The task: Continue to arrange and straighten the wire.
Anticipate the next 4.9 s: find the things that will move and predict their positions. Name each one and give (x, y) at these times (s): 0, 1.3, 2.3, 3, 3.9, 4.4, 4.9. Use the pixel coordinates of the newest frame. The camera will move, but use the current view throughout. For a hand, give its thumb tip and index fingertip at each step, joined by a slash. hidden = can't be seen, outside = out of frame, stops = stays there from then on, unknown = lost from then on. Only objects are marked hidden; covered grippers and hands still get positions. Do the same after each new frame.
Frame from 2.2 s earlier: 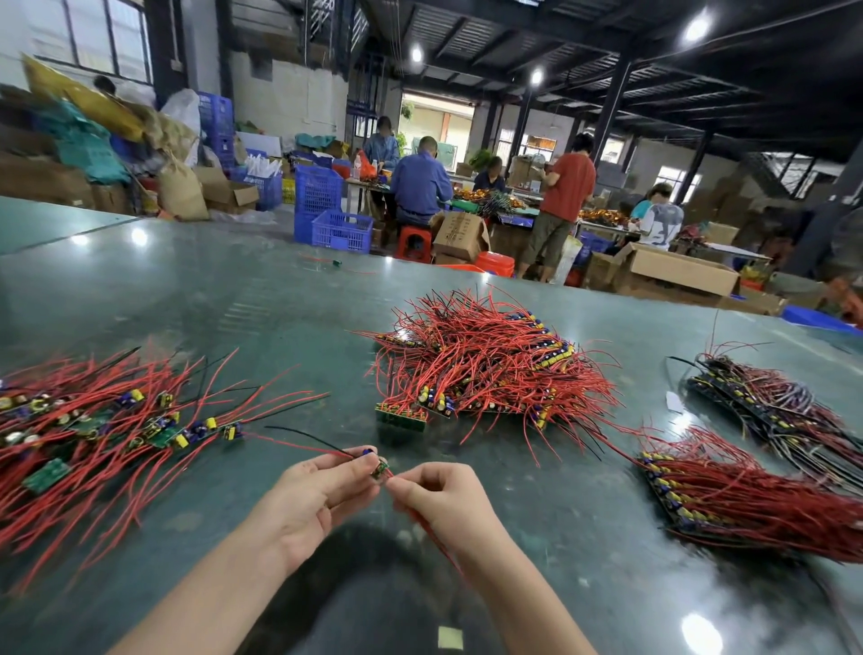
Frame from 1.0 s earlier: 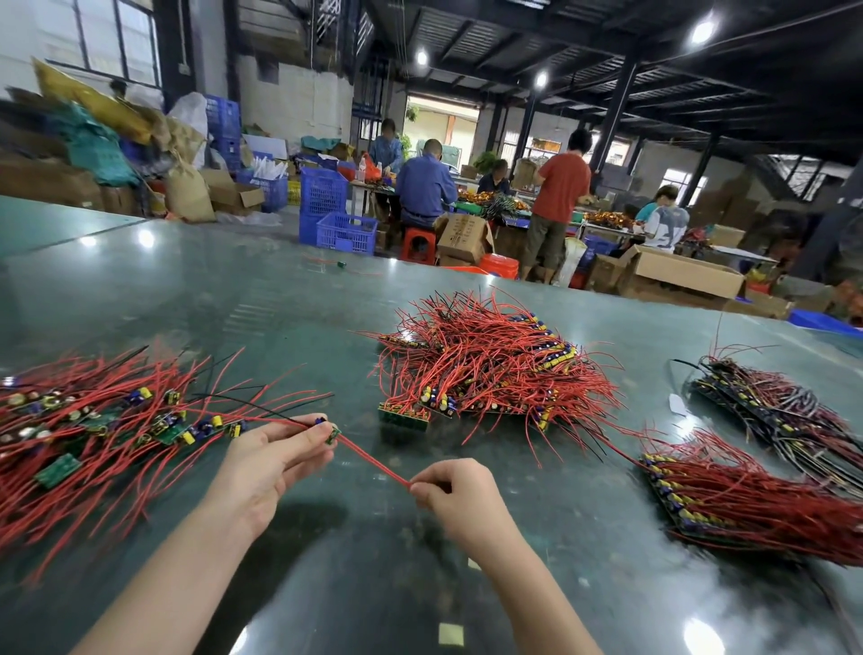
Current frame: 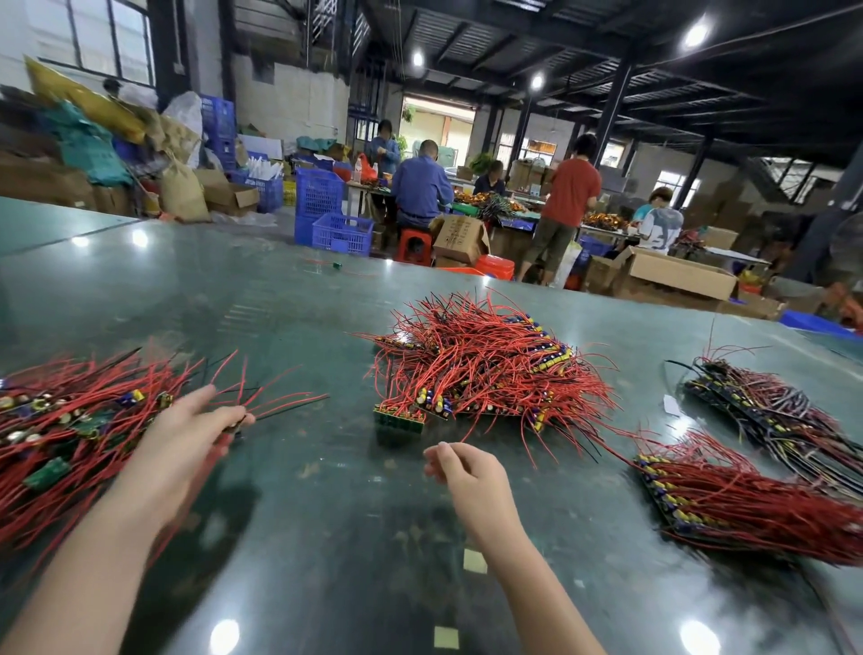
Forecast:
small circuit board with red and black wires: (232, 427) (159, 452) stops
strip of joined circuit boards with wires: hidden hidden (377, 476) (392, 457) (394, 444) hidden hidden
left hand: (251, 406)/(231, 388) (448, 397)/(456, 384) (377, 448)/(390, 445) (393, 472)/(399, 449) (394, 463)/(402, 440) unknown
right hand: (441, 446)/(419, 456) (484, 419)/(454, 424) (382, 499)/(384, 439) (400, 462)/(391, 445) (408, 456)/(399, 447) unknown

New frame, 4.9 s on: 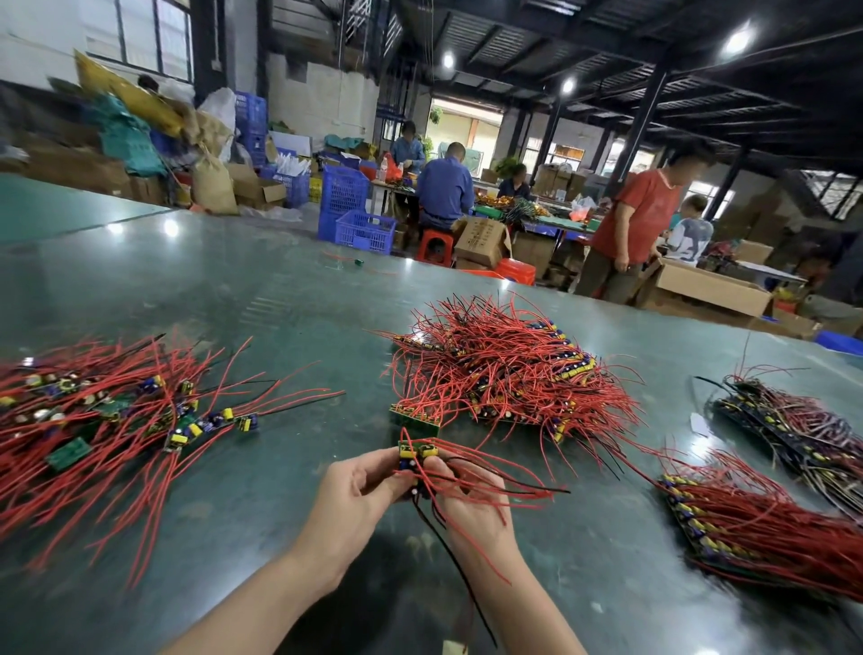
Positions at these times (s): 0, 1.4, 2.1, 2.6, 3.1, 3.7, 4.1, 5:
strip of joined circuit boards with wires: hidden (385, 464) (393, 464) (394, 463) (396, 470) (395, 473) (402, 474) (402, 482)
small circuit board with red and black wires: hidden (428, 436) (433, 445) (433, 443) (431, 454) (430, 457) (440, 458) (433, 475)
small circuit board with red and black wires: hidden (413, 454) (417, 460) (416, 460) (416, 470) (416, 473) (422, 470) (419, 484)

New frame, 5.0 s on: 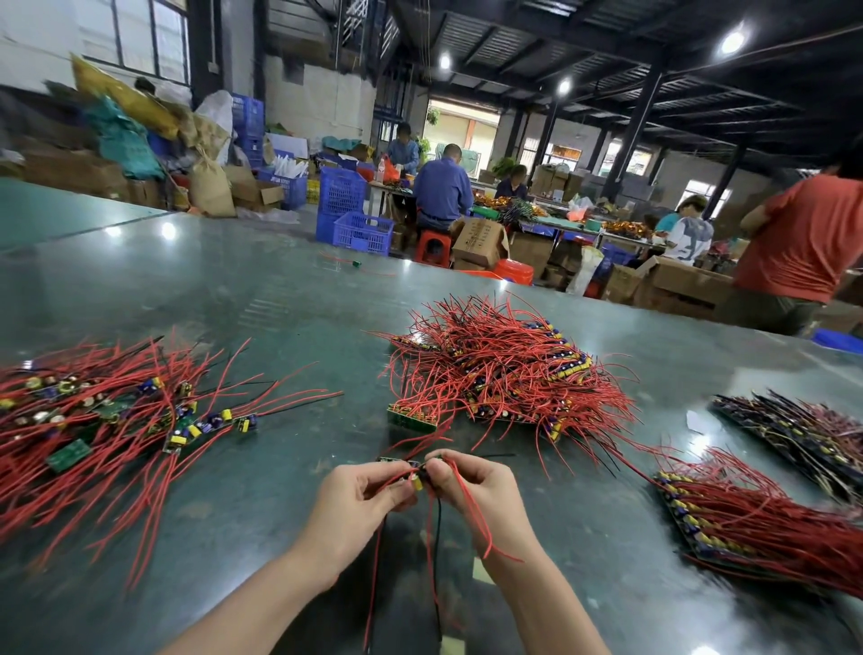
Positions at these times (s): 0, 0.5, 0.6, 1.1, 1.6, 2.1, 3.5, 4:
strip of joined circuit boards with wires: (399, 479) (390, 463) (390, 451) (377, 445) stops
small circuit board with red and black wires: (430, 473) (447, 454) (433, 461) (413, 476) (419, 481) (422, 482) (454, 477) (333, 337)
small circuit board with red and black wires: (415, 481) (410, 477) (432, 542) (446, 559) stops
left hand: (413, 484)/(424, 468) (388, 449)/(414, 463) (377, 441)/(395, 454) (415, 466)/(432, 471) (423, 478)/(448, 487) (422, 478)/(452, 484) (431, 491)/(451, 494) (430, 485)/(432, 487)
right hand: (426, 462)/(414, 468) (443, 447)/(450, 439) (422, 462)/(432, 449) (417, 466)/(420, 455) (426, 446)/(421, 463) (430, 445)/(428, 461) (426, 398)/(451, 413) (440, 353)/(453, 331)

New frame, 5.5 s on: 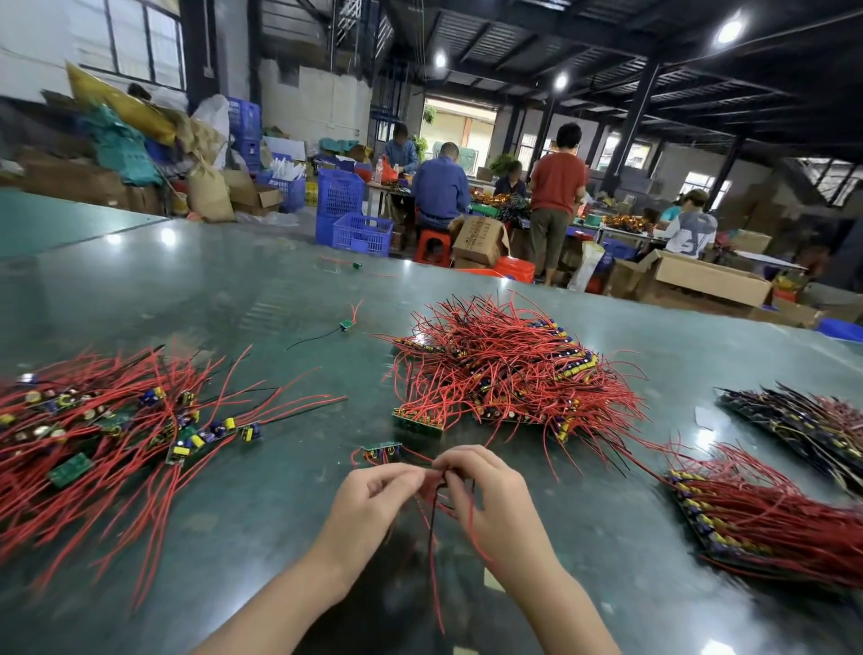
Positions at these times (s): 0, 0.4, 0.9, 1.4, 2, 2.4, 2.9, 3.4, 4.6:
small circuit board with red and black wires: (434, 486) (434, 485) (447, 505) (417, 505) (398, 491) (399, 493) (411, 492) (405, 489) (410, 468)
left hand: (416, 473)/(447, 482) (430, 477)/(436, 463) (450, 528)/(461, 491) (435, 478)/(444, 500) (435, 477)/(443, 501) (443, 485)/(434, 501) (451, 484)/(445, 506) (441, 474)/(436, 501) (409, 449)/(432, 447)
right hand: (450, 472)/(433, 463) (436, 468)/(428, 463) (448, 457)/(447, 465) (435, 476)/(433, 472) (465, 451)/(462, 454) (473, 443)/(470, 449) (508, 438)/(510, 438) (528, 432)/(528, 437) (409, 489)/(407, 502)

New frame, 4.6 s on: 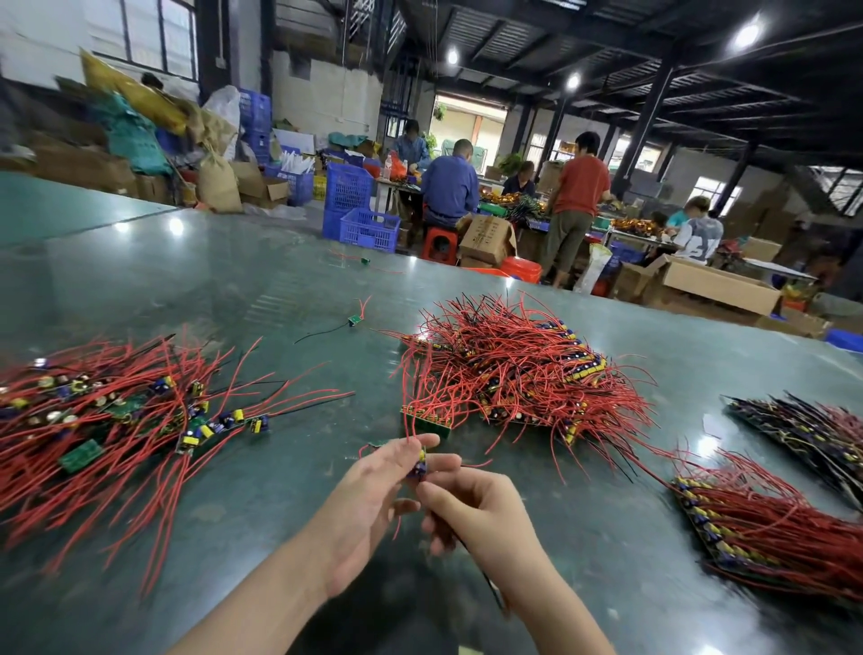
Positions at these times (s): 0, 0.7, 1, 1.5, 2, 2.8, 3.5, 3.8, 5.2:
small circuit board with red and black wires: (421, 466) (402, 470) (400, 461) (381, 450) (343, 435) (336, 431) (425, 488) (423, 486) (388, 455)
left hand: (419, 446)/(441, 446) (404, 444)/(414, 456) (407, 443)/(410, 453) (383, 428)/(388, 441) (340, 410)/(349, 420) (331, 406)/(336, 420) (440, 486)/(434, 475) (451, 498)/(434, 487) (412, 456)/(406, 450)
right hand: (417, 486)/(415, 499) (412, 484)/(411, 491) (415, 494)/(418, 505) (414, 487)/(418, 499) (404, 495)/(411, 509) (411, 527)/(406, 530) (448, 463)/(437, 472) (438, 472)/(429, 466) (506, 442)/(498, 441)

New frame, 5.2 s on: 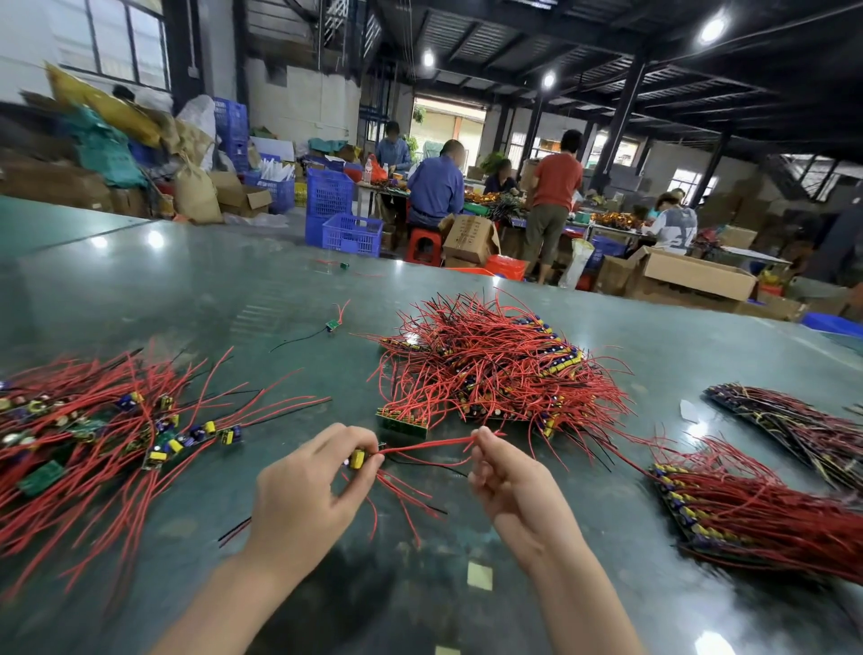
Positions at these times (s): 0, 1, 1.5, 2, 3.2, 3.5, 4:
strip of joined circuit boards with wires: (365, 452) (365, 452) (365, 452) (365, 452) (398, 470) (410, 458) (408, 460)
left hand: (380, 458)/(375, 453) (389, 457)/(386, 465) (382, 465)/(394, 458) (208, 430)/(183, 369) (409, 485)/(397, 434) (401, 472)/(399, 451) (405, 480)/(407, 455)
right hand: (476, 439)/(468, 439) (494, 430)/(491, 436) (488, 426)/(475, 429) (463, 450)/(447, 443) (417, 458)/(408, 444) (414, 461)/(415, 451) (409, 467)/(413, 457)

